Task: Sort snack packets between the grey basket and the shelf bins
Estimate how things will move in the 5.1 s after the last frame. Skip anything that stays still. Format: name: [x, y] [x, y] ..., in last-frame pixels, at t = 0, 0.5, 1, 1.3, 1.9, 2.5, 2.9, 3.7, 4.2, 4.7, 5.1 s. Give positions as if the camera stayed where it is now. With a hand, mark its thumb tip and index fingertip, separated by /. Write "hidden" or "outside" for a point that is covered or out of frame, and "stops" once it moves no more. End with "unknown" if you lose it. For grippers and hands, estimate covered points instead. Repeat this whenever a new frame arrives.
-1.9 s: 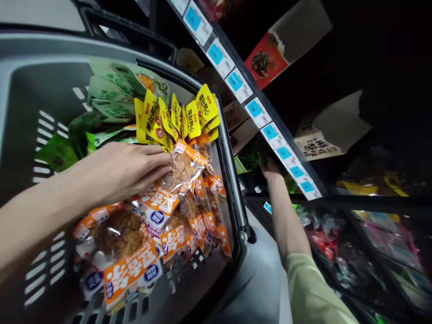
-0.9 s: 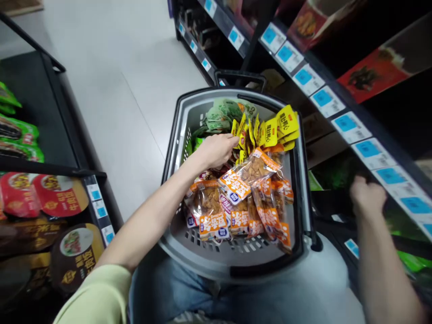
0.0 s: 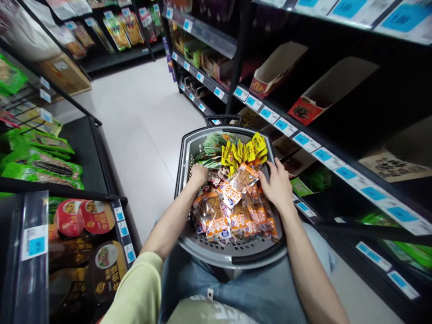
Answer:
green and white snack packet: hidden [202, 175] [229, 159] [244, 167] [249, 187] [244, 193] [241, 193] [242, 190] stops
left hand: [204, 174]/[205, 173] [201, 159]/[201, 161] [215, 151]/[210, 152] [225, 166]/[223, 148] [241, 201]/[245, 192] [248, 184]/[247, 183] [243, 174]/[239, 184] [243, 172]/[238, 180] [243, 175]/[242, 176] [242, 188]/[245, 179] [242, 189]/[244, 183]
right hand: [261, 173]/[266, 161] [264, 173]/[269, 161] [248, 181]/[249, 164] [257, 174]/[261, 164] [268, 171]/[269, 167] [255, 178]/[259, 172] [250, 185]/[252, 178] [246, 190]/[246, 179] [246, 193]/[247, 187] stops

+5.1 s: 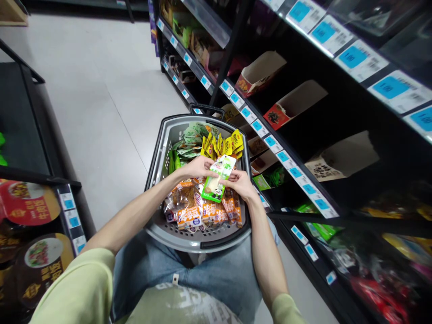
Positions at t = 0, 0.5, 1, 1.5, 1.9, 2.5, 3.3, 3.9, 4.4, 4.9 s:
left hand: [218, 179]/[220, 174] [218, 182]/[218, 179] [220, 184]/[219, 180] [221, 186]/[217, 182] [221, 183]/[216, 180] [224, 182]/[218, 180] [222, 181]/[217, 179] [220, 184]/[217, 180] [221, 183]/[217, 179] [218, 185]/[217, 183]
right hand: [221, 184]/[220, 175] [224, 175]/[224, 167] [225, 176]/[226, 171] [225, 176]/[226, 170] [227, 174]/[228, 169] [226, 174]/[230, 171] [226, 174]/[229, 169] [224, 175]/[227, 170] [224, 174]/[228, 170] [228, 171]/[232, 167]

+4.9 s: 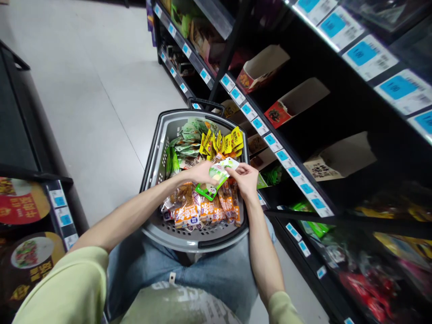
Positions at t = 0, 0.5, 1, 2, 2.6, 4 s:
green and white snack packet: [216, 179] [220, 174] [220, 173] [222, 172] [225, 167] [270, 198]
left hand: [216, 184]/[215, 181] [216, 187]/[214, 179] [215, 186]/[214, 179] [211, 187]/[214, 181] [224, 173]/[215, 176] [220, 163]/[216, 171]
right hand: [227, 170]/[231, 166] [232, 167]/[236, 164] [232, 167]/[237, 164] [236, 164]/[240, 163] [235, 163]/[234, 162] [274, 202]/[281, 199]

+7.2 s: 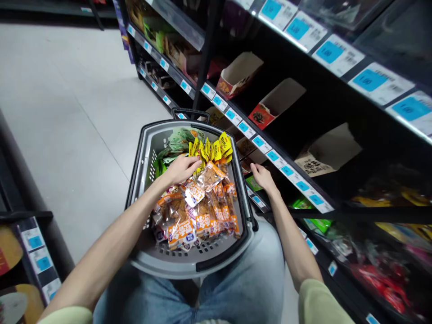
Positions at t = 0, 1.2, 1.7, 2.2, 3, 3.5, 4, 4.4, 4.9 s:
orange and clear snack packet: [204, 184] [206, 181] [222, 154] [216, 156] [219, 148] [226, 143] [238, 147] [229, 150] [235, 151]
orange and clear snack packet: [179, 222] [179, 222] [179, 222] [179, 222] [183, 209] [196, 162] [182, 134] [190, 140] [207, 165]
left hand: [201, 161]/[196, 171] [204, 165]/[203, 165] [202, 187]/[202, 190] [177, 207]/[186, 201] [186, 201]/[188, 200] [189, 158]/[184, 159] [176, 141]/[168, 144] [183, 148]/[175, 145] [198, 175]/[204, 164]
right hand: [251, 164]/[250, 168] [223, 186]/[212, 171] [233, 159]/[229, 156] [229, 159]/[224, 157] [240, 147]/[228, 149] [241, 147]/[235, 147] [222, 164]/[224, 156] [225, 156]/[221, 152] [242, 144]/[231, 147]

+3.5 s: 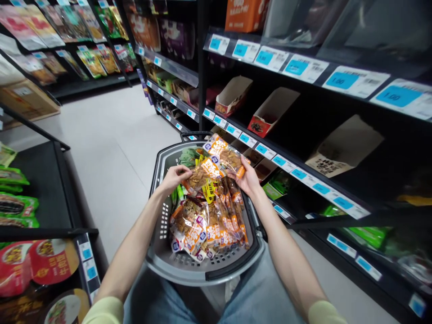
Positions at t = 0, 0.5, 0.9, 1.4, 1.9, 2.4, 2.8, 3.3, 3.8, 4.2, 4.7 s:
orange and clear snack packet: [226, 157] [236, 159] [229, 162] [234, 162] [224, 170] [227, 168] [227, 169] [225, 178] [218, 169] [210, 165] [206, 165]
orange and clear snack packet: [201, 176] [187, 155] [194, 158] [211, 178] [213, 208] [211, 204] [207, 200] [200, 202] stops
left hand: [194, 174]/[191, 175] [182, 162]/[178, 164] [188, 166]/[183, 164] [204, 188]/[209, 177] [207, 209]/[210, 205] [208, 194]/[208, 195] [205, 189]/[206, 187] [206, 180]/[208, 176] [203, 184]/[210, 172] [200, 174]/[201, 167] [195, 167]/[194, 160]
right hand: [239, 158]/[235, 159] [223, 176]/[225, 168] [225, 168]/[222, 165] [239, 156]/[230, 159] [230, 162]/[225, 164] [234, 159]/[226, 157] [236, 157]/[227, 157] [229, 162]/[227, 168] [231, 163]/[232, 154] [230, 163]/[231, 157] [223, 167]/[223, 164]

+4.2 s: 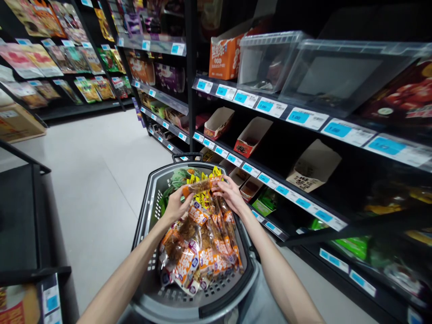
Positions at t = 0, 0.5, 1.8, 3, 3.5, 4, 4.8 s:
orange and clear snack packet: [202, 186] [199, 186] [202, 185] [201, 186] [203, 188] [205, 190] [202, 199]
left hand: [193, 195]/[193, 188] [187, 189]/[187, 181] [192, 192]/[191, 185] [192, 193]/[193, 201] [190, 191]/[196, 200] [195, 198]/[192, 207] [196, 199]/[196, 198]
right hand: [220, 183]/[221, 177] [214, 188]/[214, 184] [213, 189]/[215, 189] [215, 188]/[218, 184] [215, 188]/[221, 183] [218, 185]/[223, 182] [210, 195]/[213, 190]

